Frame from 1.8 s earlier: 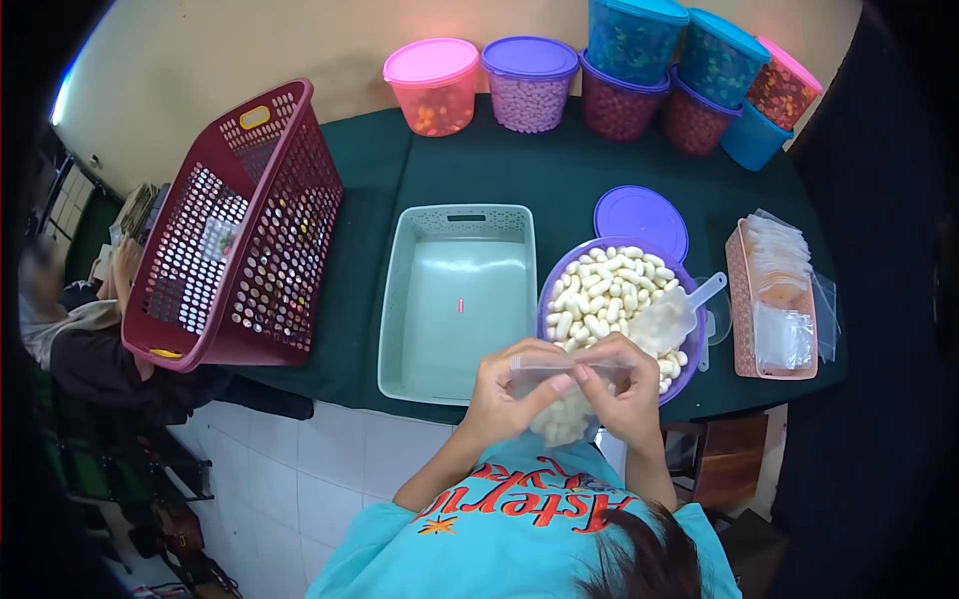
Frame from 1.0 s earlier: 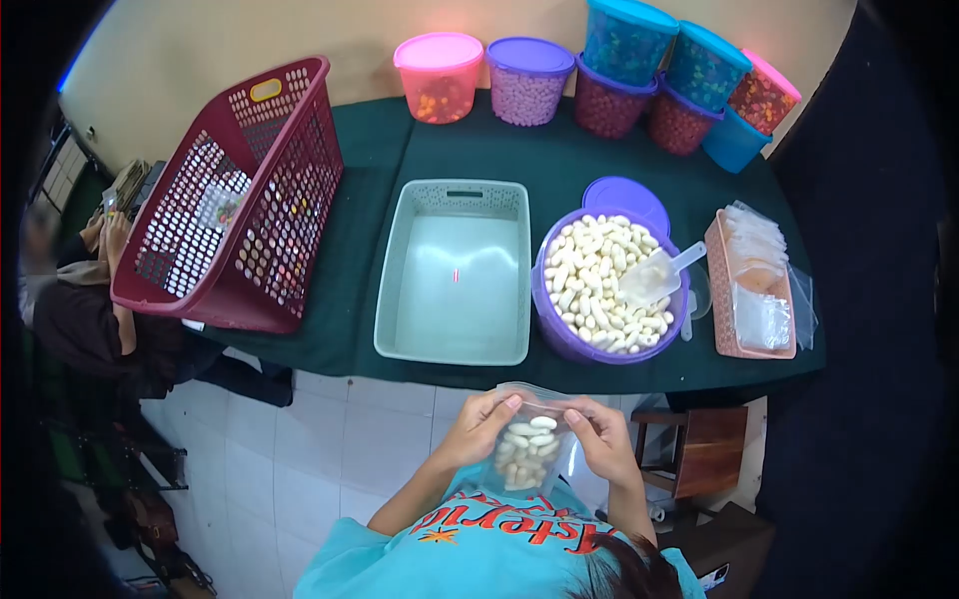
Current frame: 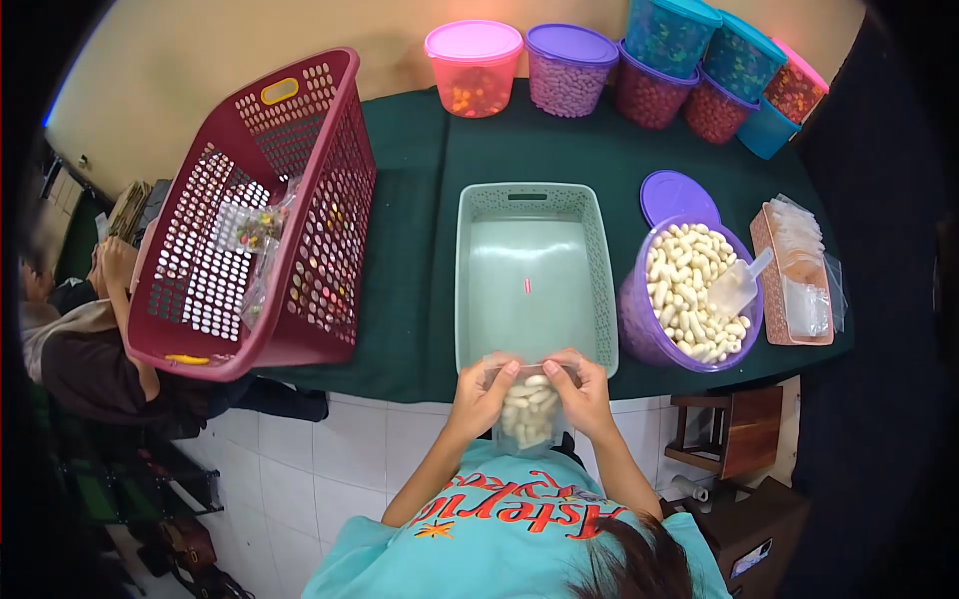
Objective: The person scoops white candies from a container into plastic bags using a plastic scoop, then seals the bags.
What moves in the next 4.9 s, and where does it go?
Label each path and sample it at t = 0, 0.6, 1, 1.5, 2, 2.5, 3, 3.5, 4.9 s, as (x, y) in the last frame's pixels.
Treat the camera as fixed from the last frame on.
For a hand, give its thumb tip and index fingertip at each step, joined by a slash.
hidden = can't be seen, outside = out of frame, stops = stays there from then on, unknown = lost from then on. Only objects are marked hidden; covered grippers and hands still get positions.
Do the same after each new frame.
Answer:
small clear zip bag of white candies: (529, 406) (527, 314) (502, 326) stops
clear zip bag for white candies: hidden hidden hidden hidden hidden hidden hidden (835, 349) (737, 439)
left hand: (513, 365)/(522, 364) (452, 282)/(459, 266) (454, 287)/(460, 277) (588, 418)/(604, 419) (769, 429)/(768, 422) (799, 354)/(798, 351) (795, 325)/(791, 322) (831, 370)/(835, 307) (730, 460)/(729, 418)
right hand: (548, 365)/(541, 365) (578, 272)/(560, 274) (515, 302)/(525, 283) (614, 389)/(608, 371) (760, 437)/(756, 425) (792, 358)/(803, 340) (804, 317)/(804, 309) (845, 359)/(843, 356) (754, 427)/(757, 415)

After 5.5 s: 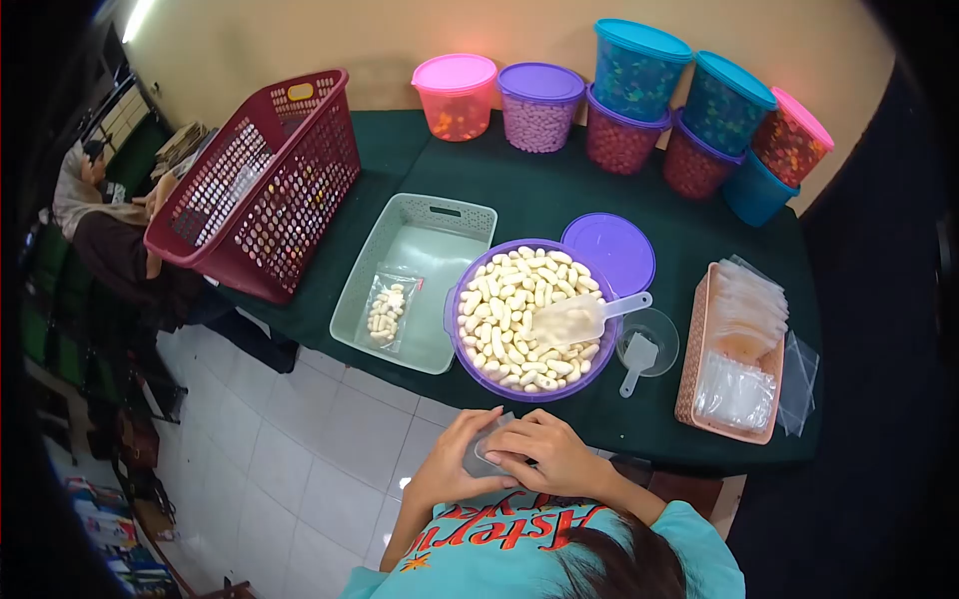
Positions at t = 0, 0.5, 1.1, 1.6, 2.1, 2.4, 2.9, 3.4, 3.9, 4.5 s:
clear zip bag for white candies: (490, 449) (421, 429) (394, 345) (386, 325) (383, 311) (428, 307) (466, 320) (485, 342) (425, 339) (396, 306)
large translucent plastic scoop: (577, 319) (573, 316) (595, 255) (576, 299) (560, 312) (558, 309) (540, 297) (507, 310) (510, 228) (512, 277)
left hand: (515, 484)/(503, 413) (356, 423)/(418, 363) (342, 297)/(424, 293) (369, 265)/(431, 289) (367, 281)/(428, 273) (429, 335)/(447, 274) (481, 358)/(463, 280) (512, 377)/(470, 293) (459, 368)/(411, 291) (415, 334)/(395, 261)
right hand: (497, 462)/(494, 455) (577, 346)/(589, 287) (604, 268)/(600, 228) (577, 320)/(575, 272) (546, 336)/(570, 287) (540, 332)/(564, 285) (545, 324)/(555, 267) (538, 322)/(510, 278) (528, 225)/(505, 221) (511, 279)/(506, 296)

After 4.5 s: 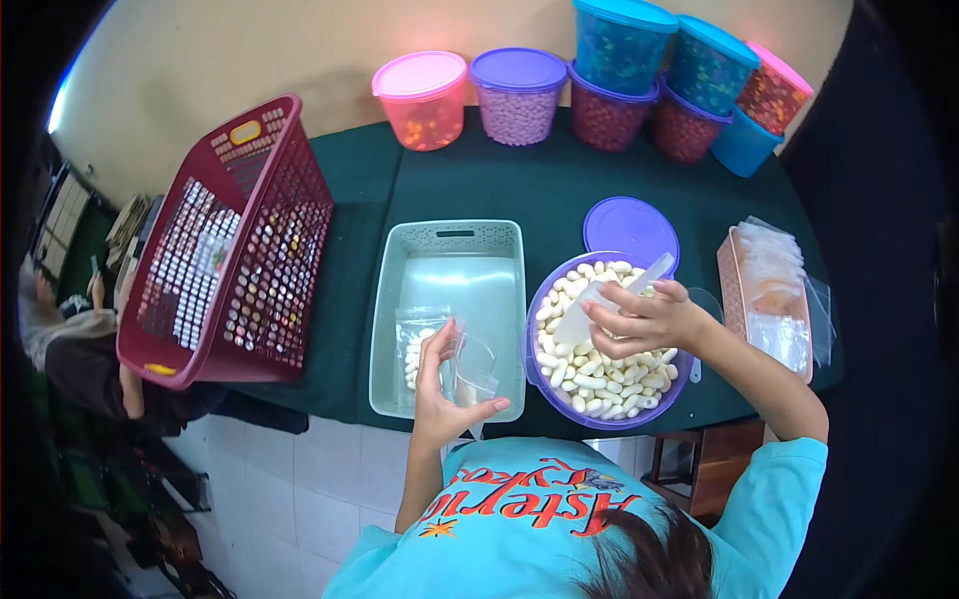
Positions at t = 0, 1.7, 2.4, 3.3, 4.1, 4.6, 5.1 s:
clear zip bag for white candies: (474, 376) hidden (556, 415) (522, 375) (474, 362) (517, 399) (583, 436)
large translucent plastic scoop: (595, 307) (637, 339) (624, 357) (668, 379) (636, 378) (632, 338) (659, 323)
right hand: (604, 313)/(607, 335) (640, 367)/(645, 315) (653, 378)/(638, 320) (690, 392)/(699, 371) (642, 414)/(667, 370) (634, 372)/(660, 321) (682, 354)/(675, 290)

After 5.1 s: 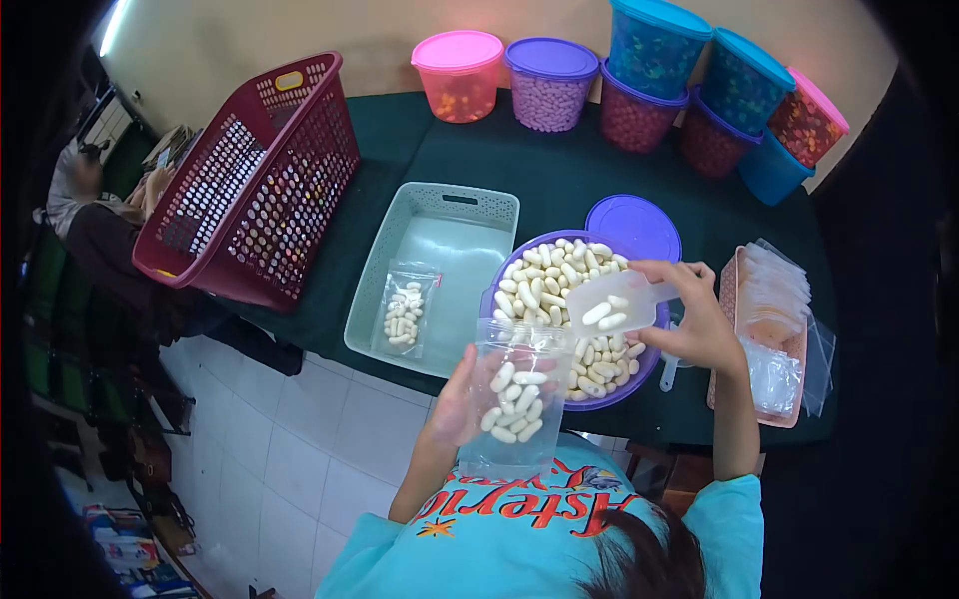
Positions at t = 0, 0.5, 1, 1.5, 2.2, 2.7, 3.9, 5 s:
clear zip bag for white candies: (515, 400) (547, 416) (515, 402) (497, 366) (487, 373) (512, 400) (509, 374) (563, 360)
large translucent plastic scoop: (616, 302) (589, 317) (556, 322) (557, 256) (630, 236) (630, 253) (552, 290) (613, 306)
left hand: (467, 344)/(531, 350) (507, 360)/(562, 367) (487, 352)/(537, 366) (461, 318)/(526, 329) (496, 372)/(516, 341) (498, 376)/(527, 358) (474, 301)/(536, 328) (520, 308)/(565, 305)
right hand: (637, 341)/(638, 272) (628, 315)/(582, 288) (572, 312)/(538, 311) (541, 278)/(514, 261) (648, 230)/(615, 211) (656, 252)/(624, 232) (574, 275)/(534, 264) (614, 322)/(588, 289)

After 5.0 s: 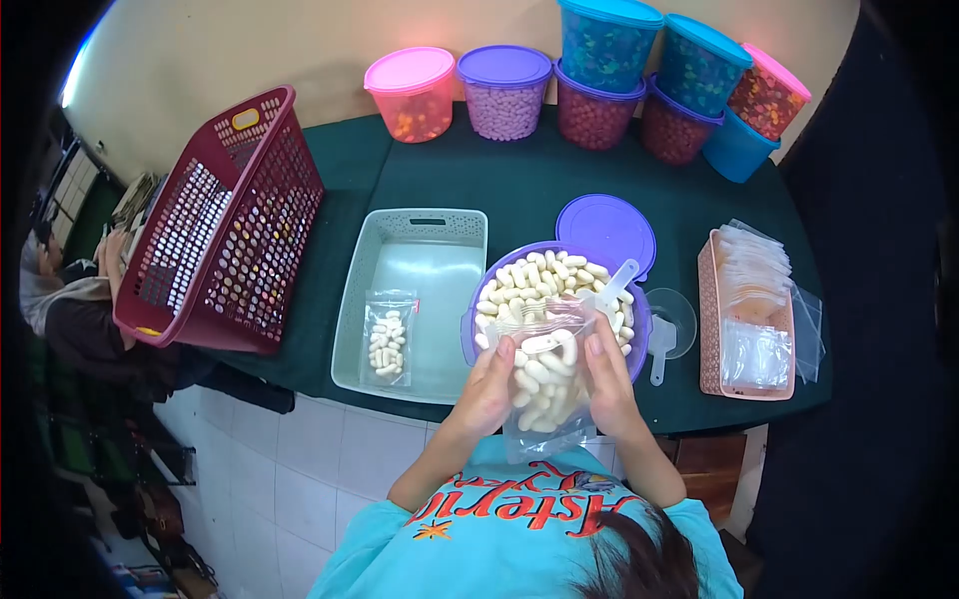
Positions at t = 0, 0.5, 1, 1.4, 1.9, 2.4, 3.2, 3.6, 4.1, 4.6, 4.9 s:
clear zip bag for white candies: (548, 379) (551, 387) (511, 388) (441, 392) (405, 423) (408, 524) (407, 592) (401, 590) (367, 531) (339, 388) (417, 339)
left hand: (499, 334)/(544, 323) (522, 345)/(527, 323) (479, 370)/(491, 347) (426, 375)/(430, 375) (409, 423)/(407, 408) (418, 512)/(414, 509) (417, 572)/(415, 572) (414, 574)/(410, 572) (360, 495)/(366, 487) (325, 360)/(340, 354) (377, 350)/(383, 319)
right hand: (594, 336)/(565, 305) (588, 340)/(565, 331) (547, 351)/(537, 344) (481, 386)/(479, 370) (439, 429)/(434, 420) (435, 520)/(434, 516) (426, 581)/(426, 583) (422, 579)/(424, 577) (405, 532)/(394, 522) (370, 371)/(369, 358) (434, 311)/(450, 303)

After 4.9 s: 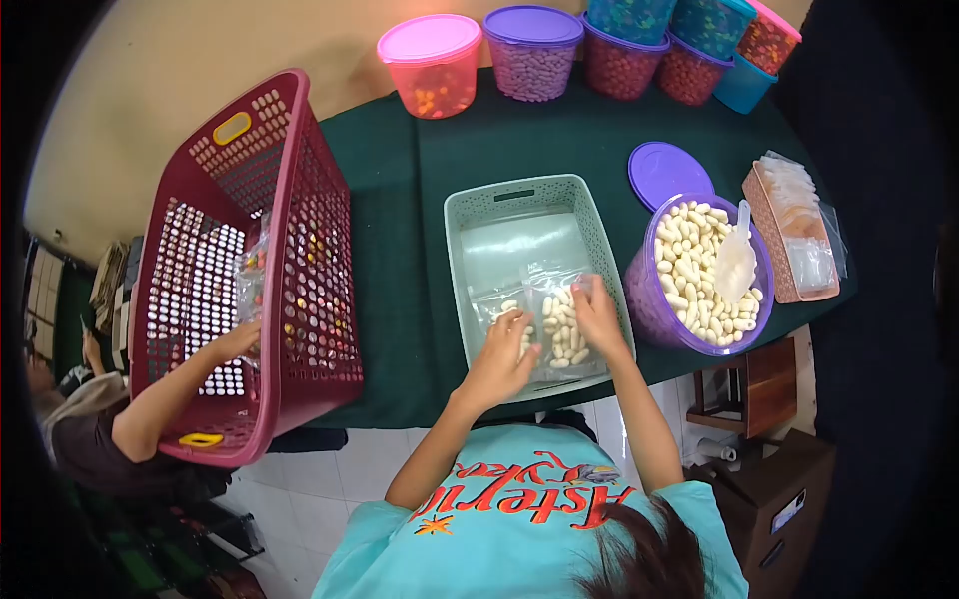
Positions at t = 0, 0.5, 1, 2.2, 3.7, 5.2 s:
empty clear zip bag: hidden hidden hidden hidden (846, 271) (786, 462)
left hand: (536, 349)/(527, 312) (518, 386)/(524, 340) (587, 398)/(581, 370) (817, 369)/(812, 353) (852, 316)/(833, 267) (792, 508)/(755, 424)
right hand: (576, 287)/(583, 275) (557, 353)/(556, 318) (603, 362)/(605, 353) (818, 371)/(816, 373) (848, 301)/(841, 241) (771, 472)/(775, 468)

